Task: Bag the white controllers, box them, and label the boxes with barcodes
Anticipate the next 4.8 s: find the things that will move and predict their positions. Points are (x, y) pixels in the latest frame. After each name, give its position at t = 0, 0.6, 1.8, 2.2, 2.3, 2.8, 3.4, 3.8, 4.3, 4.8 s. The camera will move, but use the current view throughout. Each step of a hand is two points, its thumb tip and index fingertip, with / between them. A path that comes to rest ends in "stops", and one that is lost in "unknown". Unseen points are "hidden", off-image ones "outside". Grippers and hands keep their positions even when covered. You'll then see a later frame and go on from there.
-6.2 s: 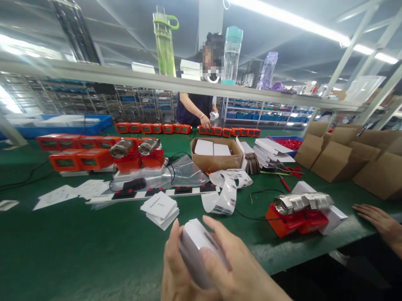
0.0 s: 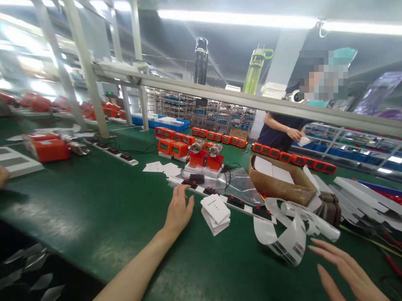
bunch of small clear plastic bags: (204, 177) (204, 177) (188, 185) (181, 191) (188, 191) (187, 190) (174, 188) (167, 193) (164, 196) (171, 193)
left hand: (191, 195)/(192, 185) (186, 200)/(194, 191) (184, 180)/(186, 179) (173, 185)/(174, 184) (174, 186)/(176, 184) (172, 187)/(174, 185) (171, 185)/(175, 184) (163, 190)/(166, 191) (163, 193)/(165, 194) (173, 192)/(172, 189)
right hand: (309, 262)/(302, 241) (201, 176)/(202, 170) (189, 166)/(194, 173) unknown

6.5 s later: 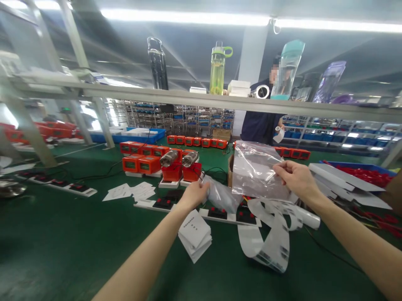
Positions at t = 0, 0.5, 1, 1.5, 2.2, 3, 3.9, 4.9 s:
bunch of small clear plastic bags: (221, 195) (215, 204) stops
left hand: (208, 182)/(205, 182) (197, 182)/(202, 187) (228, 251)/(229, 242) outside outside unknown
right hand: (273, 167)/(275, 171) (251, 229)/(251, 229) (232, 248)/(224, 228) outside outside outside outside (234, 234)/(238, 247)

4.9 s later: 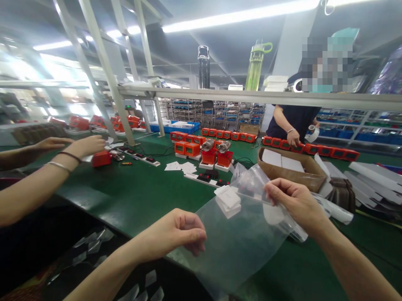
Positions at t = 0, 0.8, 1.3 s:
large clear zip bag: (239, 234) (231, 204) (228, 183)
left hand: (209, 235)/(206, 241) (227, 187)/(226, 200) (213, 165)/(212, 175)
right hand: (264, 185)/(266, 197) (238, 234)/(233, 205) (247, 198)/(240, 187)

